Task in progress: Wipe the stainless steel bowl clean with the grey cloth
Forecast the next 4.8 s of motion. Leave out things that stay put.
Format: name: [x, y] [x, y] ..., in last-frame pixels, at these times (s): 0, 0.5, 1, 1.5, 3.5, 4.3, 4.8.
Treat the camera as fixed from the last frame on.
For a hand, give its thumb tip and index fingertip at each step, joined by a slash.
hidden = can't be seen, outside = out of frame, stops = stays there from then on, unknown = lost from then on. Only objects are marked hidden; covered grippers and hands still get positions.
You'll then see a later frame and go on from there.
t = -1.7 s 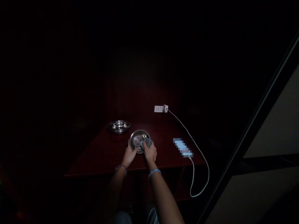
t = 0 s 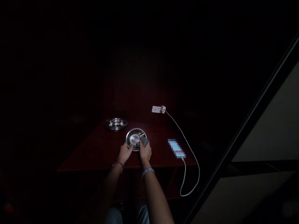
left hand: [133, 144]/[132, 141] [131, 143]/[131, 138] [130, 142]/[131, 138] [130, 141]/[131, 138] [134, 142]/[129, 133] [134, 144]/[131, 133] [130, 138]/[132, 135]

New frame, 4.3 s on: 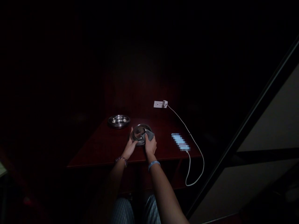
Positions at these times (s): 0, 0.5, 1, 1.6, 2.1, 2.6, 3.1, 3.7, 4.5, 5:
left hand: [138, 140]/[134, 129] [134, 134]/[135, 131] [140, 138]/[133, 133] [137, 138]/[134, 132] [135, 136]/[133, 131] [135, 136]/[134, 131] [134, 136]/[133, 131] [138, 138]/[133, 130] [136, 137]/[136, 133] [136, 136]/[133, 130]

